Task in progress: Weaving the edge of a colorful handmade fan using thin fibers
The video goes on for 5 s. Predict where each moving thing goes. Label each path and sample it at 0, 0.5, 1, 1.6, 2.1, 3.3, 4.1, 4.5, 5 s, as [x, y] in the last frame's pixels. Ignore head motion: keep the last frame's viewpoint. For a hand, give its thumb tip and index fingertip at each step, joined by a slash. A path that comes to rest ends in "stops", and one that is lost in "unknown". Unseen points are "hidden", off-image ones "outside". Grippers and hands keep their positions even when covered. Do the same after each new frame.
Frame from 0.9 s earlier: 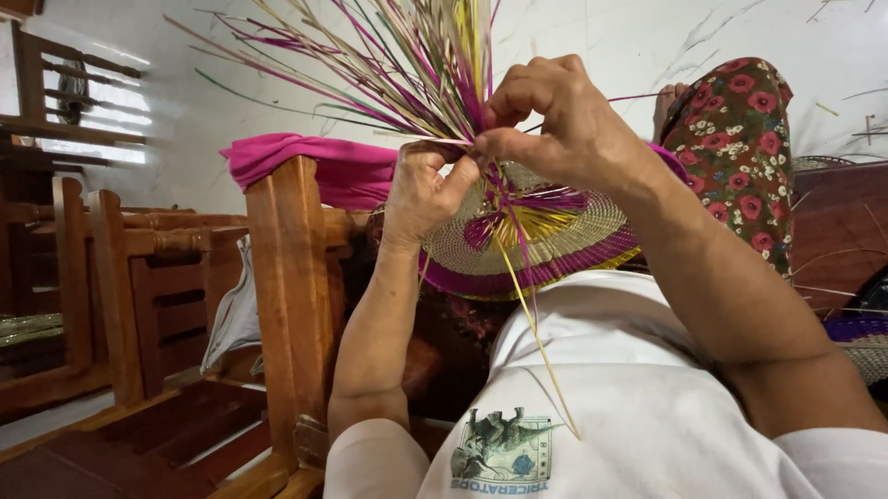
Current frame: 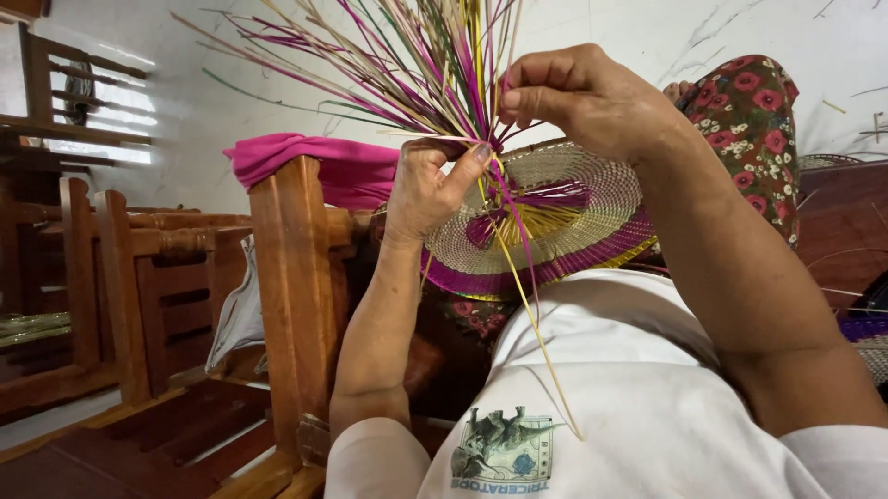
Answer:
colorful woven fan with loose fibers: [524, 211] [525, 209] [527, 209] [528, 211] [522, 215] [468, 177] [481, 228] [484, 231] [504, 225]
left hand: [487, 151]/[490, 169] [487, 150]/[492, 160] [483, 154]/[489, 158] [473, 152]/[468, 157] [473, 148]/[434, 195] [435, 131]/[462, 116] [436, 128]/[463, 150] [452, 132]/[444, 174] [469, 144]/[486, 137]
right hand: [503, 98]/[502, 115] [483, 106]/[494, 104] [485, 123]/[496, 125] [516, 144]/[518, 146] [516, 174]/[507, 168] [522, 221]/[479, 208] [495, 167]/[498, 143] [464, 162]/[456, 157] [471, 108]/[472, 108]

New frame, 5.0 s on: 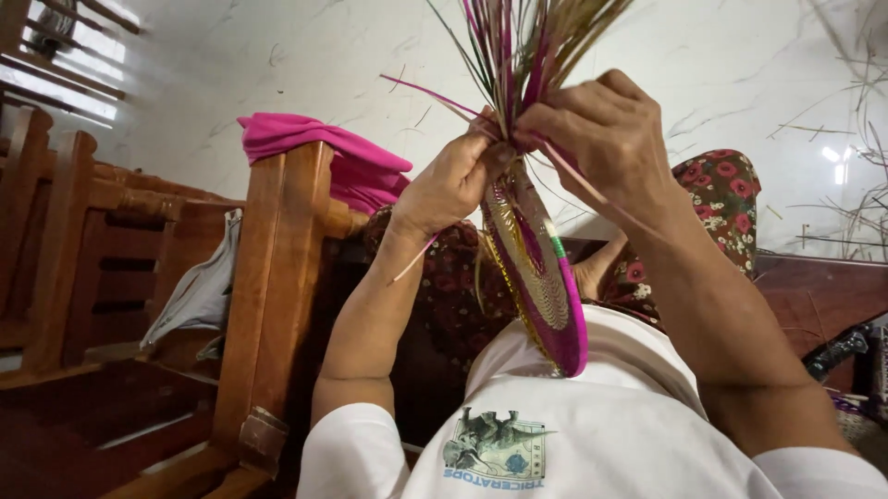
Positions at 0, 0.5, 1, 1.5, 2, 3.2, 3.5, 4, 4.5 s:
colorful woven fan with loose fibers: [524, 238] [520, 234] [510, 213] [495, 212] [503, 243] [509, 235] [509, 233] [507, 231] [508, 240]
left hand: [505, 157]/[523, 155] [499, 151]/[521, 132] [503, 144]/[527, 143] [464, 157]/[489, 152] [481, 156]/[507, 151] [489, 161]/[465, 192] [486, 156]/[461, 190] [483, 153]/[464, 188] [494, 155]/[515, 167]
right hand: [520, 124]/[524, 123] [554, 159]/[554, 157] [498, 248]/[504, 234] [481, 306]/[467, 272] [505, 182]/[498, 170] [500, 134]/[505, 133] [501, 129]/[505, 131] [500, 152]/[498, 140] [516, 242]/[512, 237]

